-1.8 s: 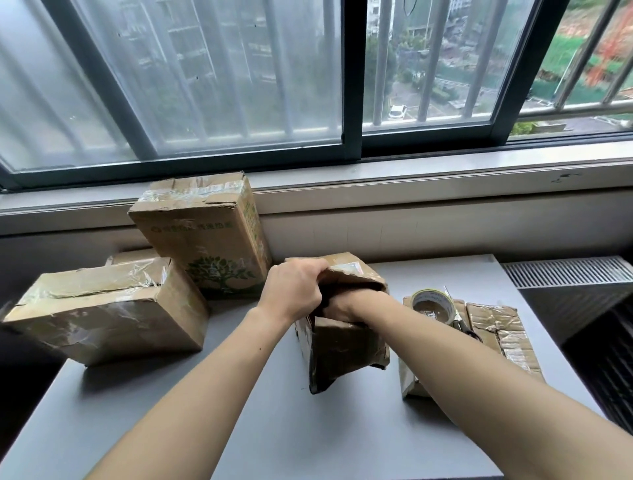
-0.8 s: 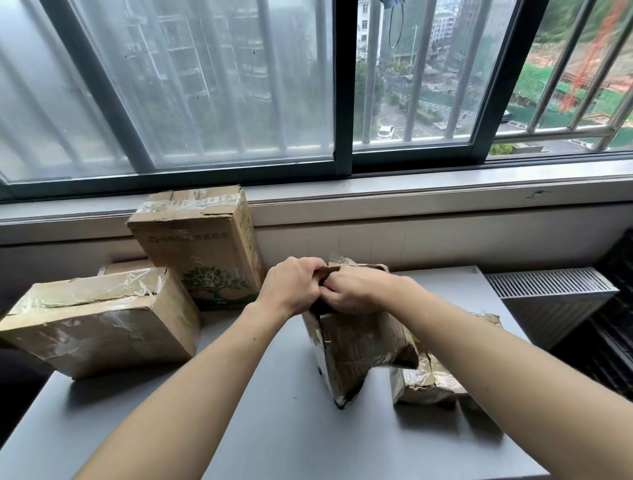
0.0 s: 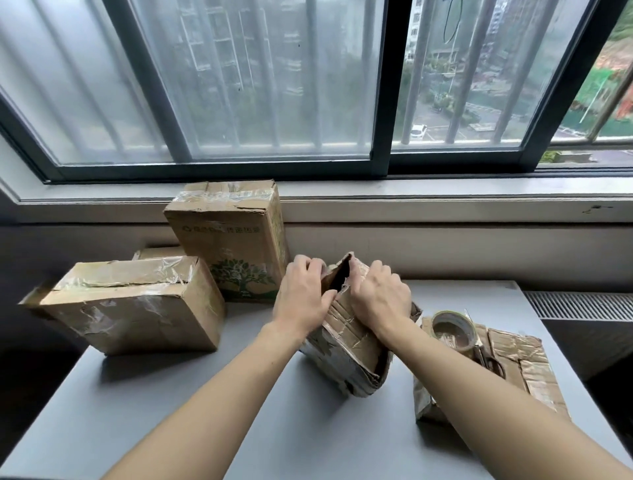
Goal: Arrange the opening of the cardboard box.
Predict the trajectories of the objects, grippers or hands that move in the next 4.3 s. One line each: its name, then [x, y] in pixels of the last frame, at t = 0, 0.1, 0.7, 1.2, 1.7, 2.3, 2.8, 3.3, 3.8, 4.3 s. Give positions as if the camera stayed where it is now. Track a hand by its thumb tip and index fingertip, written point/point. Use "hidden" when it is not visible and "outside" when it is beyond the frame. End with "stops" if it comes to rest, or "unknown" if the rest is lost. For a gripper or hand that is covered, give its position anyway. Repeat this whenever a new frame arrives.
small crumpled cardboard box: [351, 332] [351, 333] [355, 335] [359, 339] [345, 333] [349, 324] [356, 337] [359, 344] [336, 320] [337, 332]
left hand: [334, 288]/[325, 275] [341, 286]/[336, 282] [371, 262]/[376, 305] [369, 300]/[353, 308] [345, 292]/[327, 303] [341, 282]/[320, 263] [352, 295]/[341, 293] [336, 303]/[334, 305] [328, 320]/[320, 319] [320, 344]/[310, 347]
right hand: [351, 263]/[371, 276] [351, 263]/[371, 276] [369, 268]/[376, 280] [366, 274]/[381, 282] [349, 305]/[370, 299] [359, 294]/[383, 299] [351, 302]/[354, 281] [353, 303]/[367, 292] [356, 320]/[364, 311] [361, 332]/[370, 313]

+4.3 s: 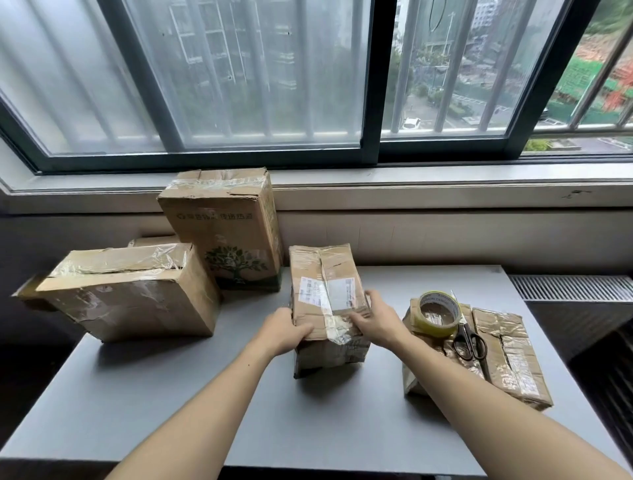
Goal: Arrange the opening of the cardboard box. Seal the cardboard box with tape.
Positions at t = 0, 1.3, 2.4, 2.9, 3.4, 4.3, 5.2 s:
small crumpled cardboard box: [328, 312] [314, 307] [325, 297] [314, 302] [319, 303] [318, 296] [318, 296]
yellowish roll of packing tape: [436, 314] [436, 314] [436, 314] [436, 314] [436, 314] [436, 314] [452, 305]
left hand: [312, 323]/[302, 327] [312, 262]/[288, 227] [303, 280]/[290, 298] [299, 266]/[285, 247] [306, 271]/[301, 255] [317, 249]/[313, 232] [407, 284]/[403, 283]
right hand: [351, 311]/[360, 294] [335, 282]/[361, 259] [334, 259]/[352, 251] [309, 264]/[319, 240] [317, 270]/[319, 263] [345, 245]/[347, 239] [431, 326]/[426, 315]

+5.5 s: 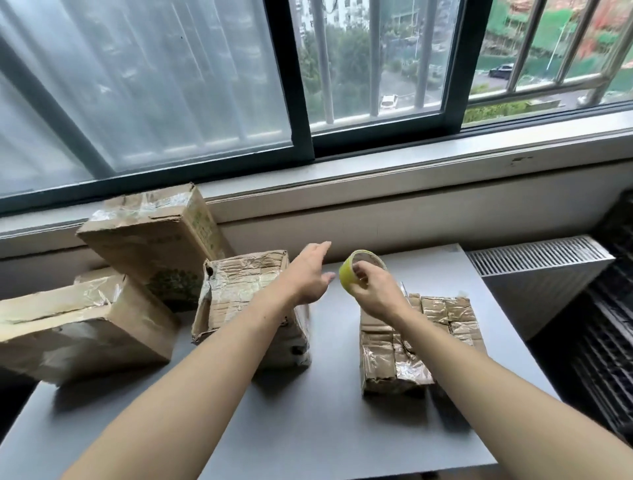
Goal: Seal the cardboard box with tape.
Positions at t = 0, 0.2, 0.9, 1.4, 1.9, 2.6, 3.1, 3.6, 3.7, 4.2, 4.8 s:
small crumpled cardboard box: [252, 307] [252, 307] [252, 307] [252, 307] [252, 307] [252, 307] [252, 307] [247, 314] [238, 320] [237, 319] [251, 319]
yellowish roll of packing tape: [360, 271] [341, 252] [204, 254] [188, 249] [185, 258] [225, 255] [224, 255] [225, 253] [221, 255] [218, 259] [263, 280]
left hand: [331, 271]/[326, 241] [325, 255]/[326, 241] [186, 225]/[189, 228] [126, 229]/[130, 237] [178, 282]/[183, 286] [219, 281]/[223, 287] [206, 271]/[203, 276] [233, 277]/[220, 272] [238, 273]/[221, 270] [261, 298]/[211, 255] [246, 274]/[223, 265]
right hand: [350, 284]/[349, 280] [325, 265]/[323, 259] [200, 252]/[196, 247] [181, 239]/[209, 251] [171, 239]/[198, 248] [215, 232]/[252, 250] [217, 231]/[246, 250] [216, 220]/[254, 240] [220, 222]/[254, 245] [219, 230]/[240, 261] [260, 247]/[275, 263]

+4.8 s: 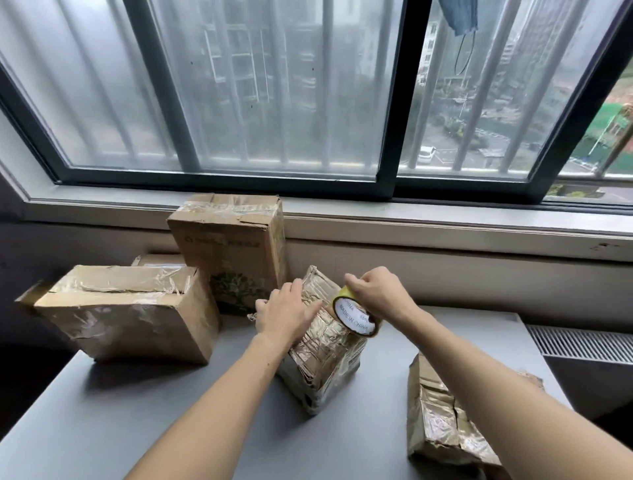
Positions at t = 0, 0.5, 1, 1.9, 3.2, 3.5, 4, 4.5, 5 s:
small crumpled cardboard box: [318, 344] [321, 343] [318, 342] [314, 339] [321, 342] [318, 338] [314, 339] [315, 334] [309, 328]
yellowish roll of packing tape: [356, 311] [355, 308] [352, 305] [360, 317] [371, 361] [369, 358] [374, 369] [362, 367] [359, 332]
left hand: [324, 297]/[298, 282] [315, 288]/[309, 273] [309, 289]/[283, 291] [290, 286]/[281, 288] [310, 302]/[320, 288] [354, 347]/[343, 306] [336, 336]/[355, 316] [359, 330]/[337, 295] [322, 312]/[317, 309]
right hand: [351, 276]/[368, 296] [349, 274]/[374, 304] [345, 271]/[363, 301] [350, 282]/[372, 306] [352, 329]/[365, 350] [354, 322]/[371, 345] [366, 345]/[374, 368] [353, 343]/[355, 368] [360, 326]/[376, 346]

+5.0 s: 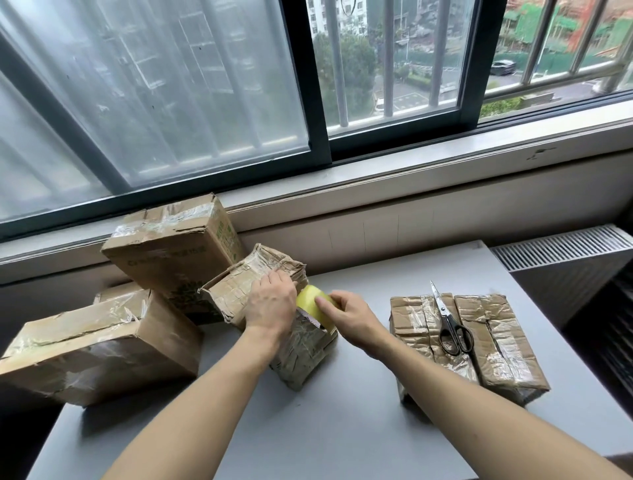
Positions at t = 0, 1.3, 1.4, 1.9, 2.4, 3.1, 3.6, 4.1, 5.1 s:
small crumpled cardboard box: [275, 315] [325, 331] [315, 346] [276, 371] [280, 369] [284, 366] [284, 361] [282, 360] [282, 355]
yellowish roll of packing tape: [315, 306] [325, 282] [308, 298] [239, 331] [238, 333] [278, 326] [310, 320] [351, 319] [356, 328]
left hand: [283, 296]/[277, 295] [275, 291]/[267, 321] [258, 313]/[254, 345] [194, 344]/[200, 354] [237, 303]/[243, 325] [270, 297]/[269, 316] [282, 295]/[281, 312] [297, 293]/[291, 315] [350, 302]/[328, 301]
right hand: [316, 299]/[334, 314] [322, 255]/[344, 278] [301, 272]/[328, 292] [236, 305]/[258, 320] [230, 313]/[256, 328] [270, 299]/[304, 318] [297, 297]/[325, 305] [332, 292]/[360, 306] [352, 305]/[360, 323]

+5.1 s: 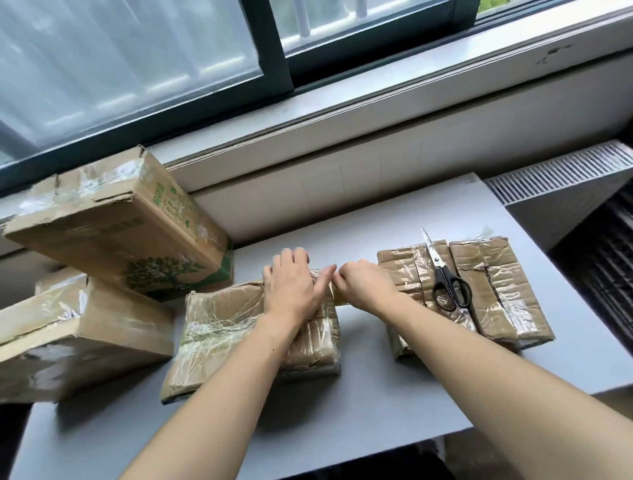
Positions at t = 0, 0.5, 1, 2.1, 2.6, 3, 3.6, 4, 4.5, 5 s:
small crumpled cardboard box: [257, 335] [259, 336] [259, 337] [248, 344] [245, 346] [253, 347] [253, 346] [250, 339] [249, 339] [242, 334]
yellowish roll of packing tape: [339, 292] [346, 291] [339, 299] [196, 275] [227, 264] [242, 261] [294, 255] [284, 250] [317, 276] [304, 284]
left hand: [330, 265]/[305, 266] [340, 299]/[280, 285] [307, 302]/[292, 297] [200, 288]/[199, 269] [226, 294]/[185, 261] [260, 295]/[220, 253] [279, 297]/[228, 255] [291, 284]/[262, 241] [283, 288]/[280, 245] [269, 258]/[252, 253]
right hand: [333, 267]/[344, 285] [336, 266]/[358, 288] [326, 273]/[355, 293] [170, 245]/[212, 254] [201, 223]/[227, 236] [222, 221]/[254, 238] [273, 214]/[301, 225] [289, 208]/[303, 245] [316, 240]/[333, 265] [299, 245]/[332, 273]

